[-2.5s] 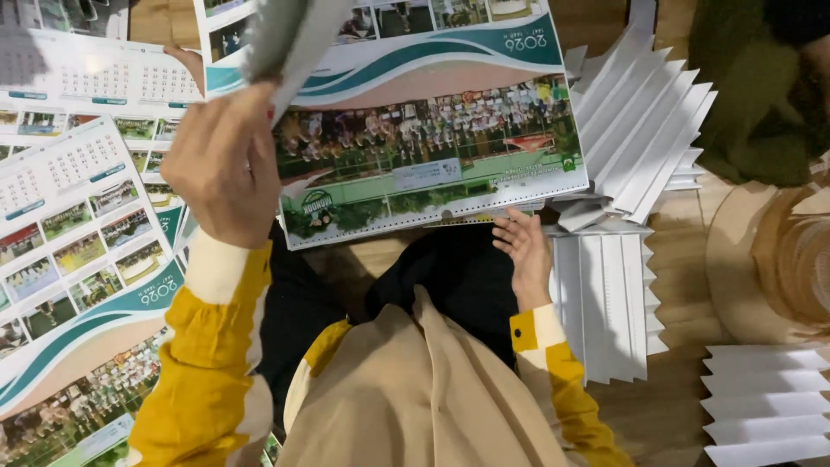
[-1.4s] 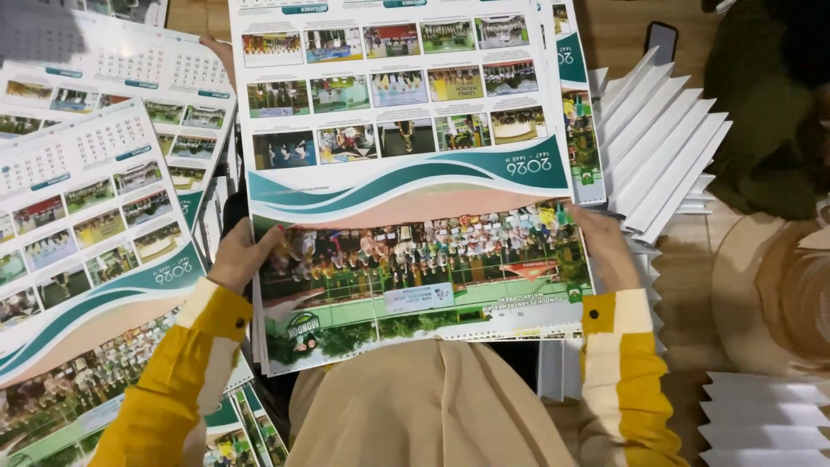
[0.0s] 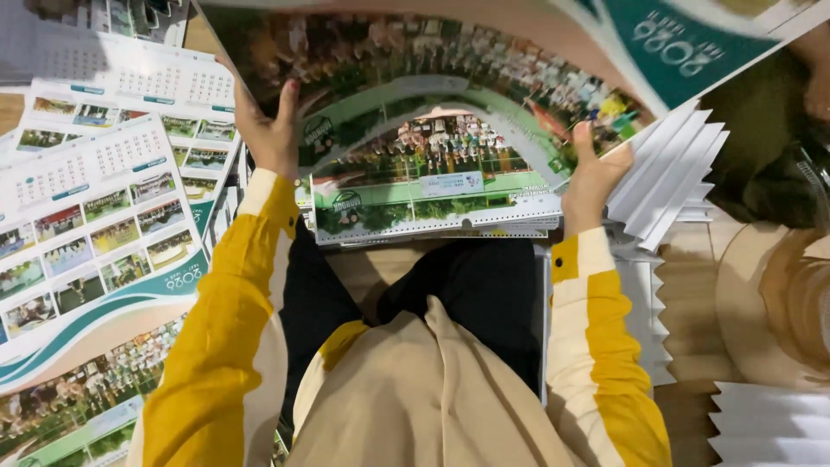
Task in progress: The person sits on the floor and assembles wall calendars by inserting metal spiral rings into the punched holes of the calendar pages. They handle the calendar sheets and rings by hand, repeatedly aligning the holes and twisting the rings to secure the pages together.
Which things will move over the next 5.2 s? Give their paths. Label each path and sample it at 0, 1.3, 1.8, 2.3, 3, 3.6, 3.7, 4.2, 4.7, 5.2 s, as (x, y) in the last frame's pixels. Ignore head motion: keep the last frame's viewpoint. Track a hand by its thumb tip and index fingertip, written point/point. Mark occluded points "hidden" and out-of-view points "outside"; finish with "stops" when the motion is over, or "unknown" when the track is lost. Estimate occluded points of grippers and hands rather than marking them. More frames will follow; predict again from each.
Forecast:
set of punched calendar pages: (480, 52) (429, 163) (430, 168) (425, 173) stops
left hand: (291, 78)/(220, 53) (302, 247)/(272, 203) (305, 261)/(276, 214) (302, 261)/(273, 217) (307, 260)/(276, 214) (459, 258)/(477, 221) (459, 258)/(471, 228) (461, 230)/(499, 206) stops
right hand: (583, 122)/(604, 122) (568, 223)/(592, 201) (558, 250)/(587, 215) (554, 252)/(582, 219) (562, 245)/(581, 222) (582, 248)/(581, 240) (583, 248)/(580, 241) (583, 255)/(579, 244) (570, 253)/(577, 244) (586, 245)/(593, 240)

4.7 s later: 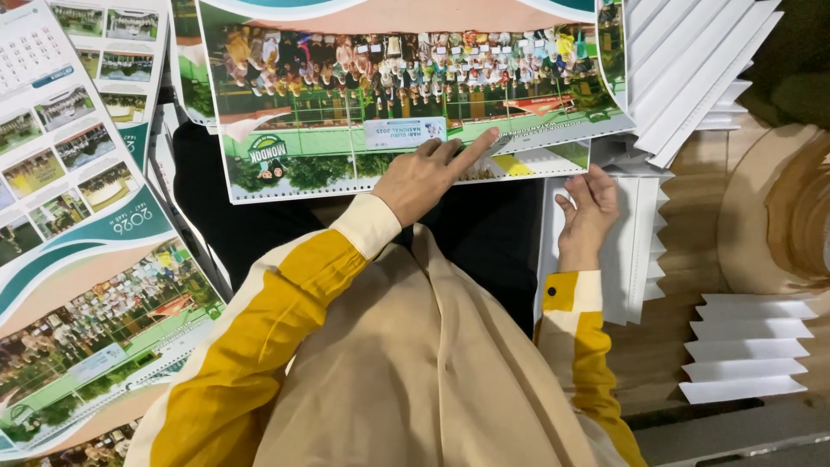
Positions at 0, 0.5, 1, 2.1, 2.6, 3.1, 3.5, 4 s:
set of punched calendar pages: (402, 84) (402, 83) (408, 81) (406, 39) (398, 44) (404, 80) (405, 97) (407, 100)
left hand: (448, 160)/(493, 131) (451, 163)/(491, 133) (460, 173)/(482, 157) (258, 181)/(180, 161) (267, 181)/(219, 151) (269, 183)/(208, 141) (267, 181)/(205, 141) (289, 183)/(194, 134)
right hand: (577, 179)/(586, 168) (599, 171)/(608, 164) (581, 177)/(582, 180) (583, 173)/(595, 154) (577, 168)/(601, 145) (573, 165)/(594, 140) stops

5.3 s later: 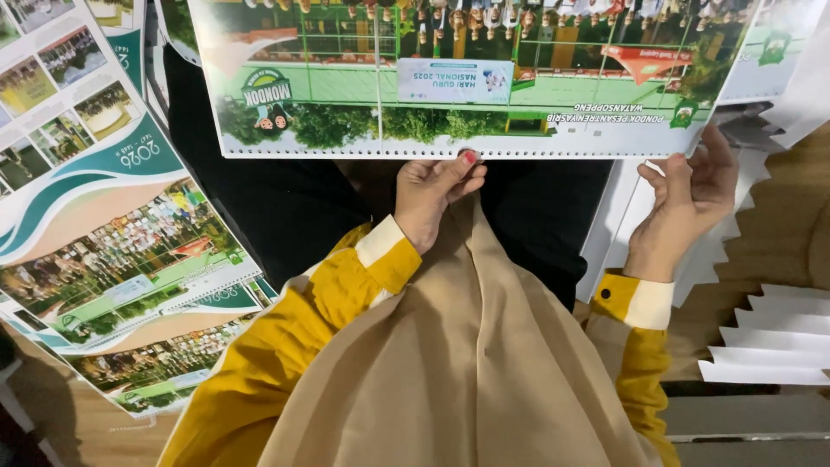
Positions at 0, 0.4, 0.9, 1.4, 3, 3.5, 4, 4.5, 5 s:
set of punched calendar pages: (460, 67) (461, 57) outside outside outside outside outside (449, 3) (454, 2)
left hand: (470, 158)/(476, 159) (473, 157)/(474, 155) (176, 166)/(223, 145) outside unknown
right hand: (673, 152)/(707, 131) (668, 154)/(705, 131) (666, 142)/(681, 121) outside outside outside (798, 31)/(829, 4) (691, 149)/(708, 126) (692, 141)/(714, 118)

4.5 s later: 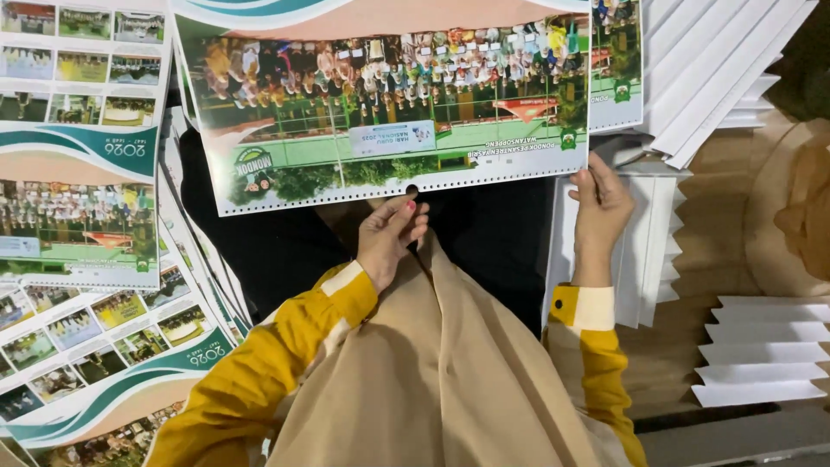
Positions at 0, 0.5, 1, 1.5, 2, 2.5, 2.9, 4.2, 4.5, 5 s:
white metal spiral ring: hidden hidden hidden (660, 218) (480, 212) (484, 194) (489, 179) stops
left hand: (410, 203)/(414, 198) (415, 188)/(416, 196) (421, 213)/(426, 212) (483, 242)/(484, 212) (446, 207)/(447, 195) (450, 199)/(448, 191) (444, 185)/(441, 187) (435, 183)/(435, 190) stops
right hand: (584, 174)/(591, 156) (581, 167)/(591, 150) (586, 251)/(606, 254) (624, 229)/(607, 230) (512, 218)/(513, 202) (549, 191)/(554, 181) (549, 169)/(555, 167) (549, 164)/(556, 167) (548, 165)/(553, 168) (543, 163)/(546, 169)

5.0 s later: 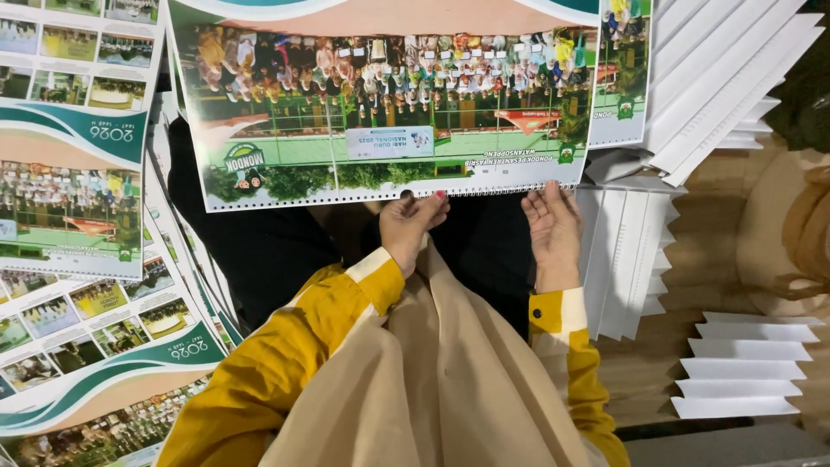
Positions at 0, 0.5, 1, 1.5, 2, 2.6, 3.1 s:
right hand: (550, 183)/(552, 188) (552, 181)/(555, 189) (546, 183)/(551, 193) (541, 188)/(536, 192) (542, 194)/(543, 195) (567, 189)/(559, 197) (568, 185)/(558, 194)

